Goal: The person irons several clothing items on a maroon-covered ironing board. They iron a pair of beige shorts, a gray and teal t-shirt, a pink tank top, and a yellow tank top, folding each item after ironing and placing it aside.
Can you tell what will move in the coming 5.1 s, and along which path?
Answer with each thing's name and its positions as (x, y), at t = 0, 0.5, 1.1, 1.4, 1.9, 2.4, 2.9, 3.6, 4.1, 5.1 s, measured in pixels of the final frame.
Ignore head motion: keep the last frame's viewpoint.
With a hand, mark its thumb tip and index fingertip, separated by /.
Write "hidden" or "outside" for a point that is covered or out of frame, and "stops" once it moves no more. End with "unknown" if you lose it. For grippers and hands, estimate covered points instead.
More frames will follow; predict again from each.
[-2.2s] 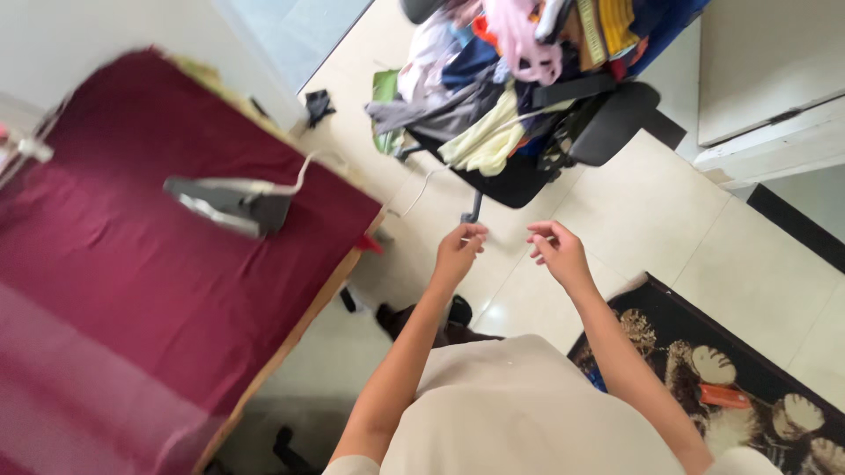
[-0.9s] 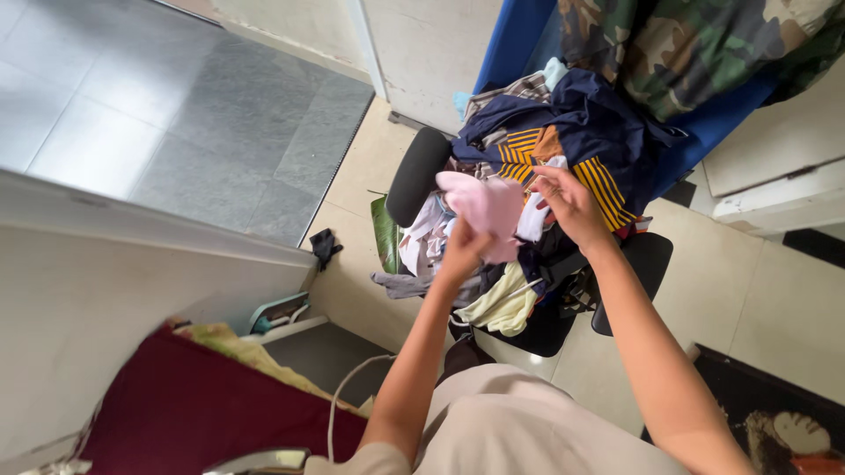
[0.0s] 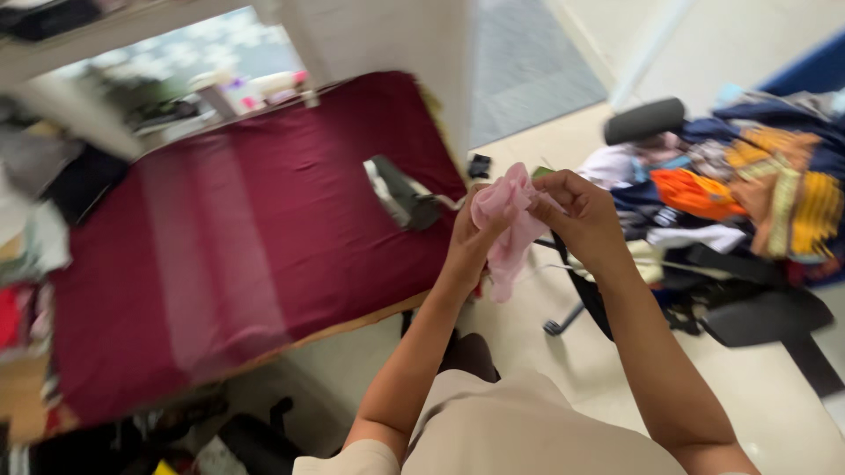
pink tank top: (508, 222) (225, 246) (24, 196) (8, 198) outside (169, 255) (314, 254) (264, 259) (277, 261) (288, 277)
gray corded clothes iron: (403, 194) (403, 194) (403, 194) (403, 194) (403, 194) (403, 194) (403, 194) (384, 204) (351, 222) (271, 244)
left hand: (509, 212)/(509, 196) (121, 232)/(96, 242) outside outside outside (174, 133)/(179, 136) (337, 161)/(341, 159) (237, 341)/(243, 356) (253, 354)/(259, 364) (255, 368)/(256, 377)
right hand: (533, 203)/(531, 188) (335, 116)/(347, 108) (104, 59)/(107, 55) (142, 108)/(130, 93) (166, 163)/(165, 172) (274, 267)/(286, 282) (394, 284)/(394, 295) (373, 188)/(392, 181) (338, 217)/(359, 206) (267, 249)/(277, 239)

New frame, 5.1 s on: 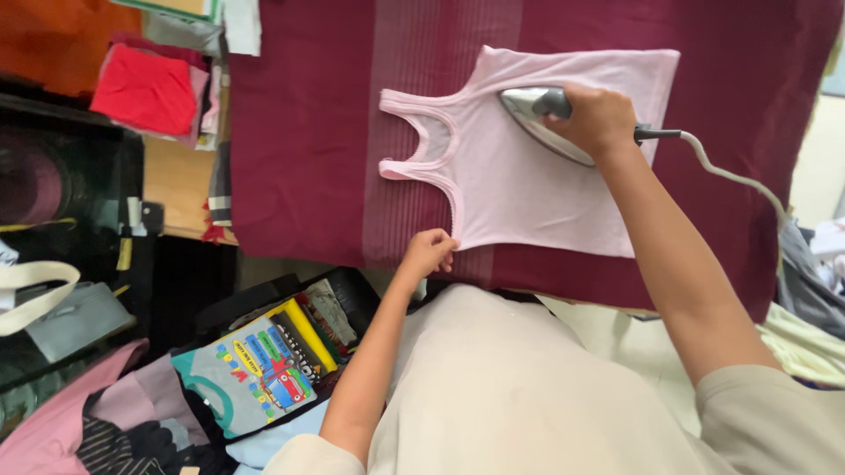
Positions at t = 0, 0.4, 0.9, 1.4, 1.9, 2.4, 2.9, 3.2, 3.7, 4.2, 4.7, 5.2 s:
pink tank top: (541, 165) (543, 144) (548, 149) (554, 141) (551, 170) (553, 145) (553, 152) (562, 145) (558, 159) (580, 132) (552, 137) (546, 137)
gray corded clothes iron: (561, 121) (601, 188) (556, 197) (520, 177) (556, 120) (640, 84) (649, 50) (621, 91) (696, 91) (752, 81) (572, 191) (594, 187)
left hand: (456, 241)/(452, 249) (455, 239)/(450, 248) (419, 167)/(408, 171) (414, 88)/(404, 80) (490, 40)/(480, 44) (493, 35)/(481, 37) (493, 47)/(481, 46) (501, 34)/(496, 25) (682, 33)/(683, 34) (544, 125)/(554, 94) (482, 231)/(481, 228) (475, 237)/(475, 235)
right hand: (547, 121)/(566, 115) (590, 189)/(612, 187) (543, 210)/(563, 205) (506, 194)/(517, 181) (536, 137)/(555, 128) (621, 106)/(646, 95) (628, 70)/(653, 55) (604, 108)/(611, 94) (659, 105)/(688, 106) (734, 76)/(769, 74) (550, 206)/(563, 194) (580, 194)/(591, 181)

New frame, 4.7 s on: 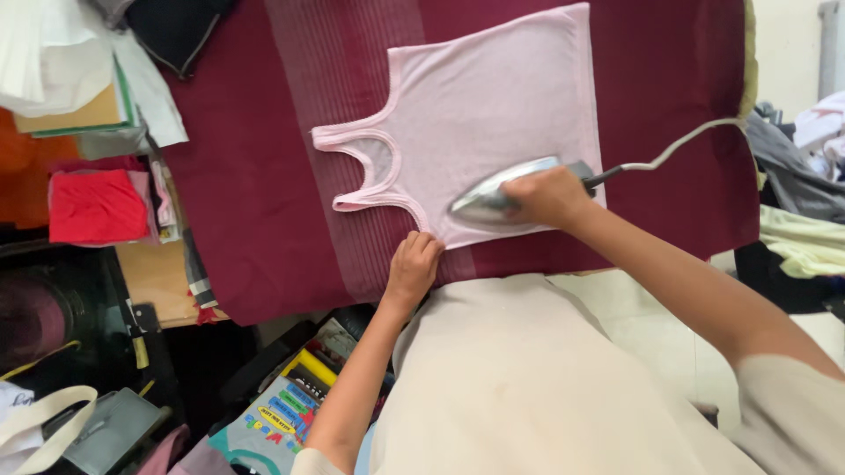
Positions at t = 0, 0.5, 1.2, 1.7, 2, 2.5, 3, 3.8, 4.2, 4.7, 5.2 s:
pink tank top: (486, 139) (480, 140) (497, 124) (493, 126) (503, 129) (491, 128) (354, 161) (332, 125) (420, 63) (527, 110) (500, 205)
gray corded clothes iron: (515, 193) (537, 179) (670, 153) (655, 136) (693, 139) (691, 151) stops
left hand: (442, 248)/(441, 245) (437, 256)/(436, 253) (600, 232)/(604, 212) (460, 241)/(459, 232) (474, 236)/(471, 224) (538, 228)/(528, 190) (424, 230)/(422, 221) (273, 252)/(278, 240) (210, 107)/(223, 94) (292, 158)/(300, 151) (360, 156)/(364, 157)
right hand: (501, 207)/(511, 192) (530, 185)/(537, 170) (658, 145)/(688, 136) (645, 120)/(685, 120) (687, 117)/(734, 99) (598, 144)/(606, 136) (434, 82)/(428, 73) outside outside (758, 88)/(811, 57) (653, 144)/(670, 110)

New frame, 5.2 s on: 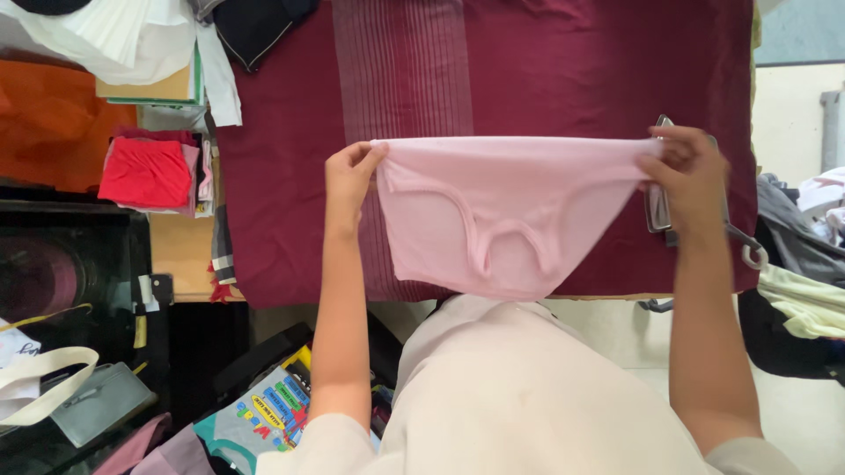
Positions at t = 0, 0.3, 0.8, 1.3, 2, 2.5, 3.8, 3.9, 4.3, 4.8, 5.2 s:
pink tank top: (502, 205) (479, 178) (479, 175) (480, 166) (479, 179) (486, 186) (474, 200) (471, 191) stops
gray corded clothes iron: (667, 198) (667, 198) (667, 198) (667, 198) (667, 198) (667, 198) (461, 152) (498, 125) (508, 129) (598, 117) (587, 83)
left hand: (382, 145)/(385, 149) (386, 119)/(383, 125) (402, 228)/(391, 239) (471, 207)/(471, 198) (396, 142)/(386, 146) (398, 132)/(388, 134) (380, 148)/(377, 158) (392, 146)/(378, 158) (393, 133)/(384, 137) stops
right hand: (641, 162)/(657, 135) (574, 118)/(581, 94) (552, 229)/(566, 238) (516, 208)/(514, 198) (568, 129)/(577, 137) (573, 129)/(580, 133) (462, 158)/(473, 141) (501, 129)/(524, 114) (517, 145)/(529, 136) (594, 132)/(625, 129) (574, 105)/(606, 100)

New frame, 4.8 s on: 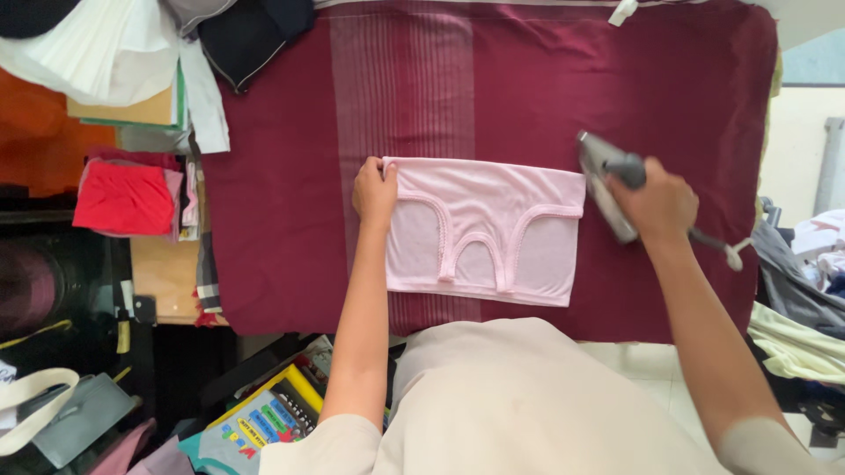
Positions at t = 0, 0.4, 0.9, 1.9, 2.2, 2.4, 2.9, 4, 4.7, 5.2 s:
pink tank top: (483, 230) (481, 226) (482, 227) (494, 127) (497, 235) (485, 252) (472, 171) (461, 209) (451, 208) (470, 203)
gray corded clothes iron: (618, 187) (607, 155) (681, 153) (684, 262) (684, 262) (684, 262) (684, 262) (488, 190) (510, 199) (632, 170)
left hand: (392, 163)/(384, 169) (392, 161)/(384, 165) (394, 160)/(387, 165) (343, 156)/(338, 149) (329, 234)/(324, 226) (350, 202)/(349, 197) (361, 132)/(360, 129) (380, 243)/(378, 248) (434, 225)/(403, 190) (400, 230)/(400, 219)
right hand: (607, 179)/(640, 177) (588, 148)/(622, 144) (662, 168)/(695, 130) (621, 162)/(632, 138) (654, 244)/(655, 229) (638, 215)/(634, 204) (578, 118)/(582, 111) (511, 165)/(537, 143) (517, 191)/(545, 183) (545, 231)/(541, 211)

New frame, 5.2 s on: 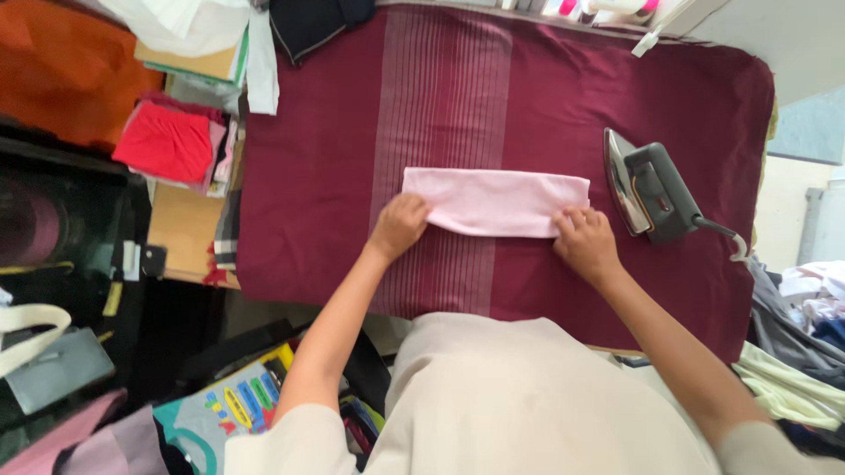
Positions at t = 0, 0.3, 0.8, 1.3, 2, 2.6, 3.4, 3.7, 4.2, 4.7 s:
pink tank top: (495, 202) (480, 239) (451, 242) (449, 254) (493, 241) (500, 251) (190, 146) (166, 138) (204, 129) (204, 129)
gray corded clothes iron: (650, 190) (650, 190) (621, 178) (406, 246) (619, 232) (605, 212) (605, 212) (605, 212) (641, 242) (722, 165)
left hand: (425, 218)/(428, 207) (392, 210)/(396, 203) (366, 259)/(352, 259) (361, 266)/(356, 269) (455, 223)/(440, 212) (535, 255)/(526, 240) (125, 152)/(122, 151) (101, 147)/(65, 137) (477, 205)/(480, 192) (573, 234)/(578, 206)
right hand: (560, 240)/(559, 220) (579, 228)/(565, 226) (609, 162)/(642, 153) (393, 247)/(402, 223) (609, 212)/(637, 216) (620, 216)/(650, 197) (190, 144)/(185, 128) (231, 136)/(226, 89) (645, 221)/(690, 225) (738, 173)/(722, 184)

